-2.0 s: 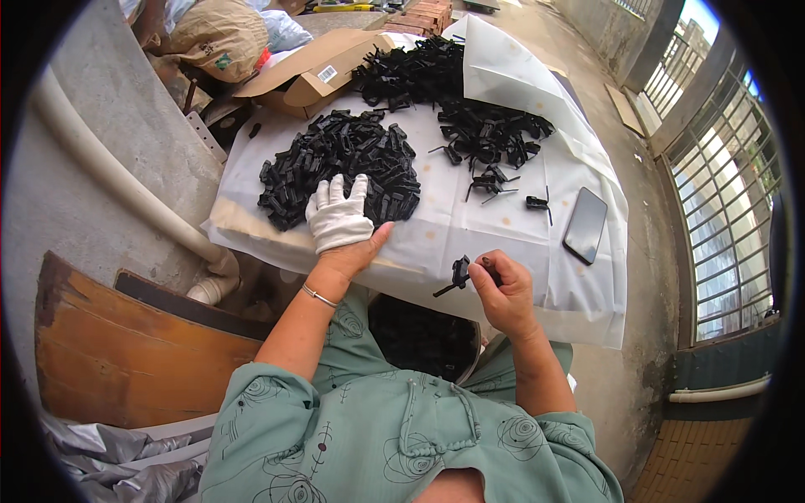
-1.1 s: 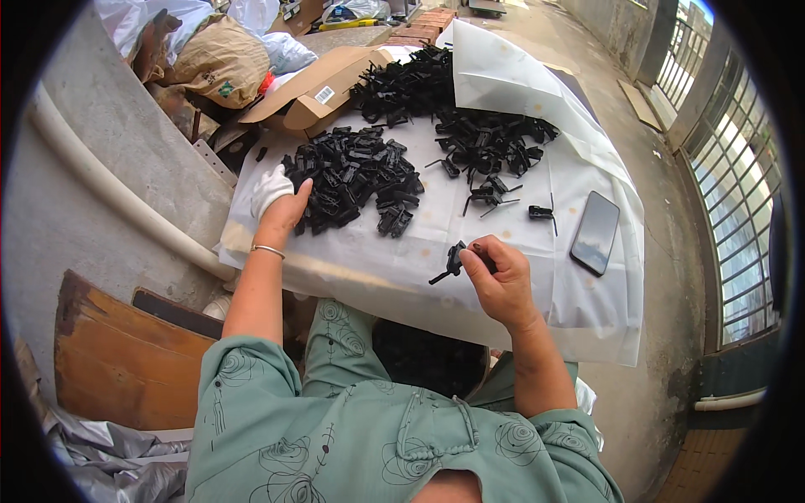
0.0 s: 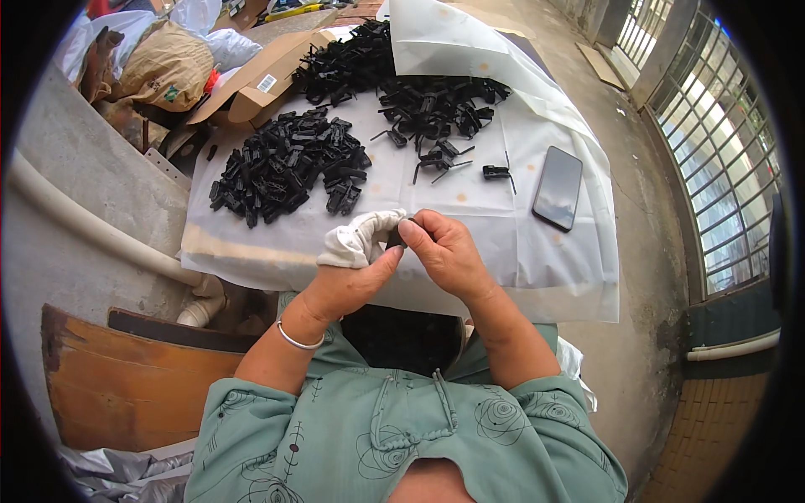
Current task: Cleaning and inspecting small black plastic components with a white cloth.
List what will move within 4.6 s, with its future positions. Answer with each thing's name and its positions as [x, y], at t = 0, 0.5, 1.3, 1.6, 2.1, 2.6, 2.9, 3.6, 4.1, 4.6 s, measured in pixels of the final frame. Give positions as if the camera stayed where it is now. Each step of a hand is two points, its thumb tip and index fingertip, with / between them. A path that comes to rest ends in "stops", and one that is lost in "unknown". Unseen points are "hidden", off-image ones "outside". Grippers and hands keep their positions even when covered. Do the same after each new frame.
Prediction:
small trimming knife: hidden hidden [423, 238] [404, 236] hidden hidden hidden hidden hidden [492, 229]
pile of black plastic parts with stems: [402, 88] [402, 88] [402, 88] [402, 88] [402, 88] [415, 103] [434, 88] [453, 119] [437, 120] [437, 120]
white plastic table sheet: [463, 176] [463, 176] [463, 176] [463, 176] [463, 176] [463, 185] [473, 186] [511, 196] stops
left hand: [400, 255]/[405, 229] [398, 242]/[400, 219] [395, 240]/[406, 217] [390, 236]/[403, 220] [343, 207]/[347, 179] [415, 76]/[409, 68] [473, 58]/[460, 41] [468, 171]/[473, 138] [433, 166]/[447, 162] [399, 253]/[412, 243]
right hand: [397, 228]/[407, 244] [403, 229]/[406, 244] [400, 241]/[407, 246] [404, 238]/[410, 250] [402, 234]/[410, 250] [421, 249]/[431, 259] [427, 245]/[429, 252] [480, 202]/[484, 217] [489, 199]/[496, 202] [477, 229]/[481, 226]

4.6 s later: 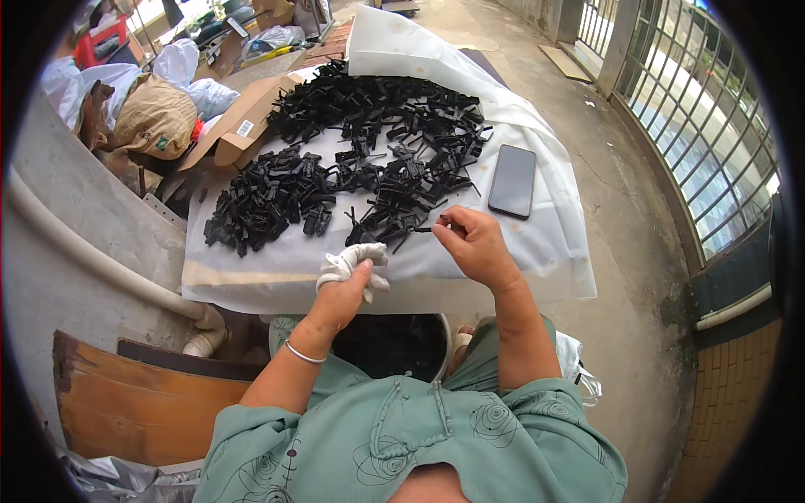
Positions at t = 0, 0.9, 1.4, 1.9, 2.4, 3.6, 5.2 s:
black plastic component: hidden [389, 251] [383, 260] [359, 242] [376, 260] hidden hidden
small trimming knife: [450, 226] [399, 255] [405, 259] [411, 262] [391, 263] hidden [415, 256]
left hand: [369, 261]/[381, 252] [389, 267]/[389, 247] [388, 270]/[387, 245] [367, 250]/[370, 228] [382, 270]/[389, 253] [388, 235]/[389, 217] [390, 268]/[396, 252]
right hand: [436, 229]/[440, 226] [401, 251]/[406, 263] [391, 255]/[396, 270] [398, 267]/[401, 265] [392, 264]/[399, 272] [398, 263]/[402, 264] [392, 259]/[414, 263]

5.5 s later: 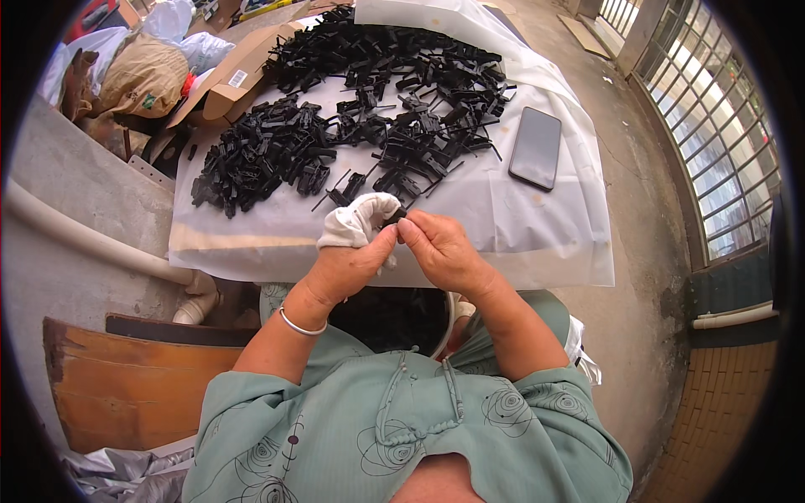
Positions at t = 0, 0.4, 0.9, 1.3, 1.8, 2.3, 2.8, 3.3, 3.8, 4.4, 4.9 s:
black plastic component: [394, 219] [388, 225] [380, 225] [381, 226] [315, 199] hidden hidden hidden hidden hidden hidden
black plastic component: [338, 197] [338, 197] [338, 197] [338, 197] [338, 197] [338, 197] [342, 192] [363, 207] [384, 222] [369, 213] [378, 230]
small trimming knife: [424, 225] [423, 227] [421, 230] [394, 231] [460, 209] [528, 187] [588, 169] [499, 193] [400, 223] [405, 222] [413, 228]
left hand: [395, 230]/[396, 208] [393, 233]/[393, 214] [378, 226]/[385, 200] [385, 240]/[393, 221] [322, 206]/[325, 177] [322, 200]/[332, 175] [347, 195]/[342, 174] [388, 224]/[390, 200] [385, 239]/[386, 216] [378, 225]/[374, 194] [384, 241]/[395, 218]
right hand: [401, 226]/[406, 234] [395, 226]/[396, 238] [398, 231]/[402, 224] [398, 233]/[406, 242] [389, 211]/[403, 216] [393, 207]/[402, 201] [563, 150]/[549, 143] [381, 251]/[378, 238] [402, 221]/[407, 236] [394, 224]/[391, 233] [395, 230]/[403, 235]

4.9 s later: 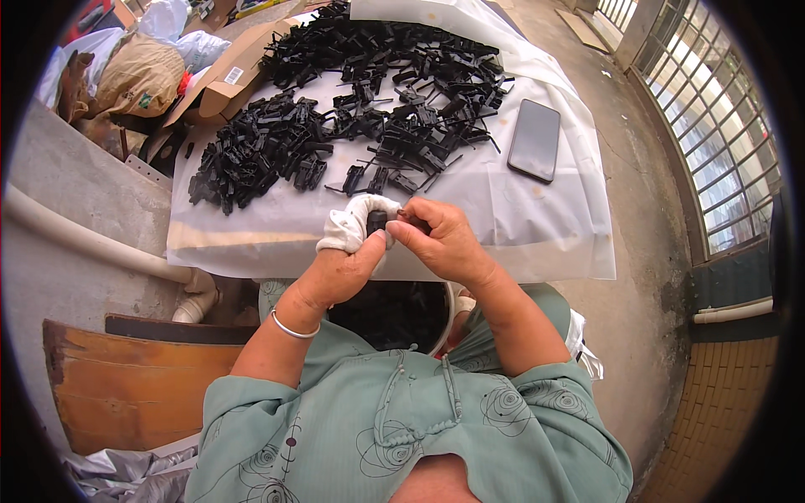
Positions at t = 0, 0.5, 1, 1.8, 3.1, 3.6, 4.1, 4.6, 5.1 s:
black plastic component: [402, 182] [402, 182] [402, 182] [408, 182] [399, 207] [354, 197] [380, 214] [324, 172] hidden
black plastic component: hidden hidden [434, 172] [434, 172] [434, 172] [434, 172] [434, 172] [429, 174] [400, 202]
left hand: [382, 234]/[393, 211] [376, 234]/[386, 215] [302, 174]/[290, 133] [361, 207]/[372, 198] [397, 221]/[396, 197] [350, 200]/[354, 177] [385, 228]/[397, 209] [331, 181]/[330, 138] [394, 212]/[395, 195]
right hand: [394, 223]/[402, 228] [380, 223]/[388, 238] [427, 203]/[434, 198] [423, 199]/[422, 192] [401, 207]/[411, 225] [393, 226]/[394, 214] [400, 219]/[406, 228] [420, 189]/[431, 189] [407, 215]/[416, 217]

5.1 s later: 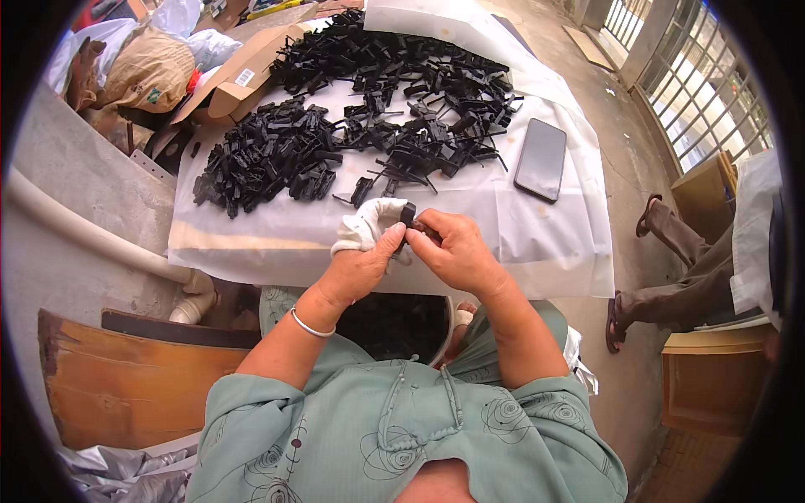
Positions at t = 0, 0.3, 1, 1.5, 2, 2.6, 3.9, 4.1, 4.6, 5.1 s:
black plastic component: [406, 216] [403, 222] [395, 232] [378, 227] [386, 230] hidden hidden hidden hidden hidden
black plastic component: [361, 191] [361, 191] [361, 191] [361, 191] [361, 191] [363, 192] [373, 209] [358, 205] [380, 223] hidden
left hand: [400, 226]/[401, 208] [394, 228]/[398, 208] [402, 242]/[396, 213] [382, 237]/[389, 211] [387, 238]/[398, 222] [352, 194]/[347, 174] [382, 220]/[379, 193] [368, 214]/[372, 190] [379, 235]/[390, 218] [322, 174]/[318, 138]
right hand: [413, 229]/[421, 231] [391, 247]/[407, 246] [405, 225]/[411, 240] [397, 242]/[403, 240] [392, 233]/[401, 246] [379, 215]/[384, 212] [392, 222]/[395, 224] [394, 227]/[395, 212] [386, 226]/[394, 236] [425, 191]/[431, 192]

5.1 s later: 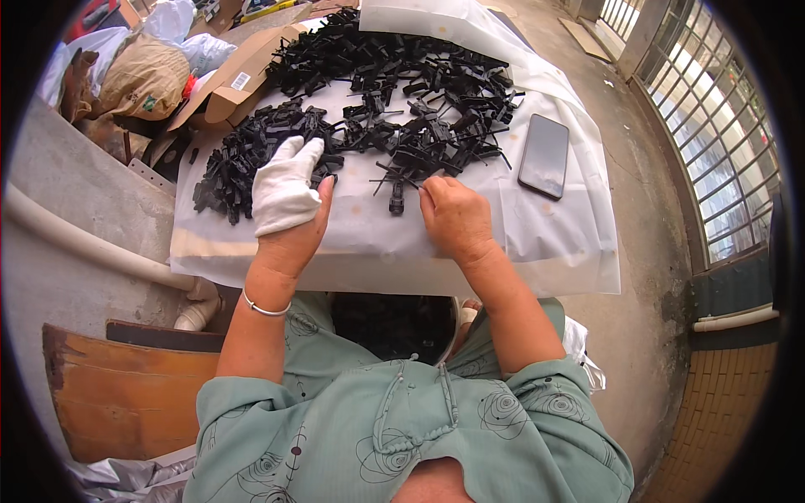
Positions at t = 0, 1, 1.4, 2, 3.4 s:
black plastic component: hidden [411, 207] [406, 200] [396, 213] [373, 238]
small trimming knife: hidden [440, 199] [419, 199] hidden hidden
left hand: [324, 177]/[318, 141] [404, 209]/[415, 183] [409, 215]/[408, 196] [398, 226]/[400, 201] [376, 251]/[384, 232]
right hand: [428, 191]/[435, 192] [418, 199]/[428, 201] [415, 206]/[420, 219] [401, 212]/[402, 234] [379, 244]/[388, 253]

